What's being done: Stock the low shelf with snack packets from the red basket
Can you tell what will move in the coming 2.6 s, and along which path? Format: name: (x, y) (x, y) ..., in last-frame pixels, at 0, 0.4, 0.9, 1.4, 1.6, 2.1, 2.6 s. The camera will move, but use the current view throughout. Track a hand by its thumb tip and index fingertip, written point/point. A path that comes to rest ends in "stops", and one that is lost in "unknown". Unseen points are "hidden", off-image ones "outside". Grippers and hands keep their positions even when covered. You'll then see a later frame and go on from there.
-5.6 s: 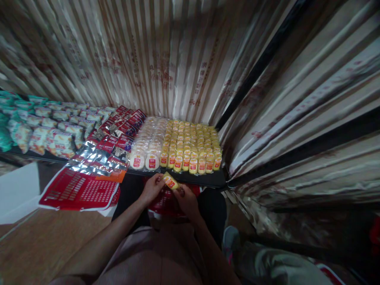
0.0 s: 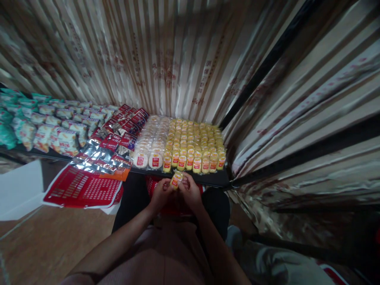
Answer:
yellow snack packet with red label: (176, 180) (176, 170) (175, 169) (175, 167) stops
left hand: (173, 186)/(172, 182) (172, 176)/(171, 170) (169, 172)/(170, 173) (170, 171)/(171, 174) (170, 170)/(170, 173) (170, 170)/(171, 172) (171, 170)/(173, 169)
right hand: (179, 181)/(181, 174) (178, 170)/(180, 165) (181, 169)/(179, 164) (181, 171)/(180, 167) (180, 172)/(178, 165) (182, 172)/(179, 164) (180, 172)/(176, 166)

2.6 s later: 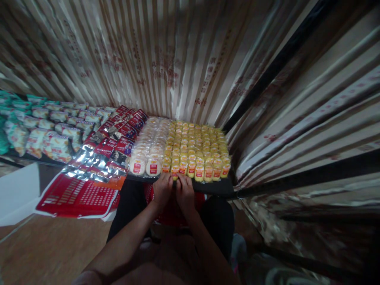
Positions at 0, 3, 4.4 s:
left hand: (170, 177)/(172, 176) (174, 204)/(174, 203) (179, 190)/(184, 185)
right hand: (180, 180)/(176, 174) (175, 203)/(173, 196) (186, 181)/(188, 172)

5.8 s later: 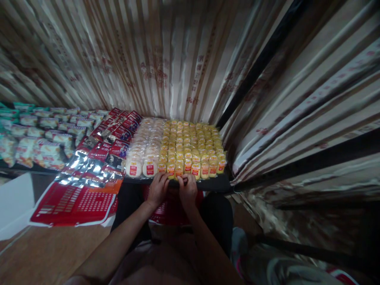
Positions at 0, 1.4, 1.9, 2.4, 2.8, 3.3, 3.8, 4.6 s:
yellow snack packet with red label: hidden hidden hidden hidden (171, 193) (172, 200) (185, 192) (188, 175)

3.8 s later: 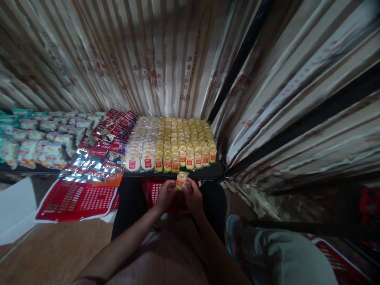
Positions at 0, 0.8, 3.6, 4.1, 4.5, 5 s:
yellow snack packet with red label: (181, 180) (183, 165) stops
left hand: (177, 189)/(176, 185) (181, 177)/(185, 170) unknown
right hand: (184, 184)/(184, 179) (187, 169)/(187, 166) unknown

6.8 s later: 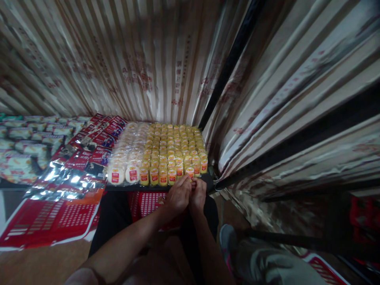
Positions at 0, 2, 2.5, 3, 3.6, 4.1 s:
yellow snack packet with red label: hidden hidden hidden (166, 204) (167, 200) (204, 180)

